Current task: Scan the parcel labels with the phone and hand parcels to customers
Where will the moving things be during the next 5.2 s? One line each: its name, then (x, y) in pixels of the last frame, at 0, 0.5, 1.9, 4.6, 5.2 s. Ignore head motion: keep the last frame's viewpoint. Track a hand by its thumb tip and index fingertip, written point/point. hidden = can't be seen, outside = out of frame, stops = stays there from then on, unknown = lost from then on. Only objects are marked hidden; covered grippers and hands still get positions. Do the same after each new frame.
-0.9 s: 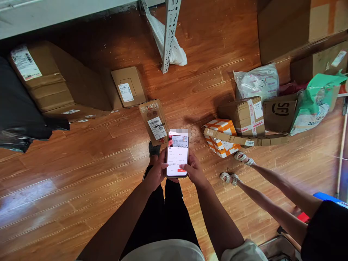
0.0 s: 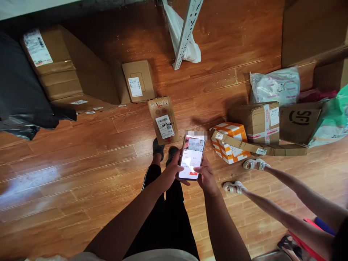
smartphone: (192, 156) (191, 152) (184, 149) hidden hidden
left hand: (184, 169)/(185, 148) (175, 152)/(182, 147) (161, 210)/(163, 188) unknown
right hand: (194, 167)/(195, 151) (194, 159)/(194, 147) (186, 166)/(187, 144) unknown

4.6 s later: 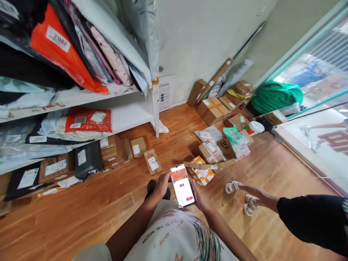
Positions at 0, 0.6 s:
smartphone: (182, 186) (210, 199)
left hand: (172, 170)/(179, 174) (199, 177)/(203, 183)
right hand: (192, 179)/(182, 178) (228, 196)/(210, 190)

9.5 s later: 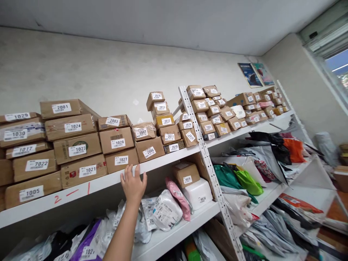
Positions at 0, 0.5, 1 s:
smartphone: hidden (196, 221) (177, 164)

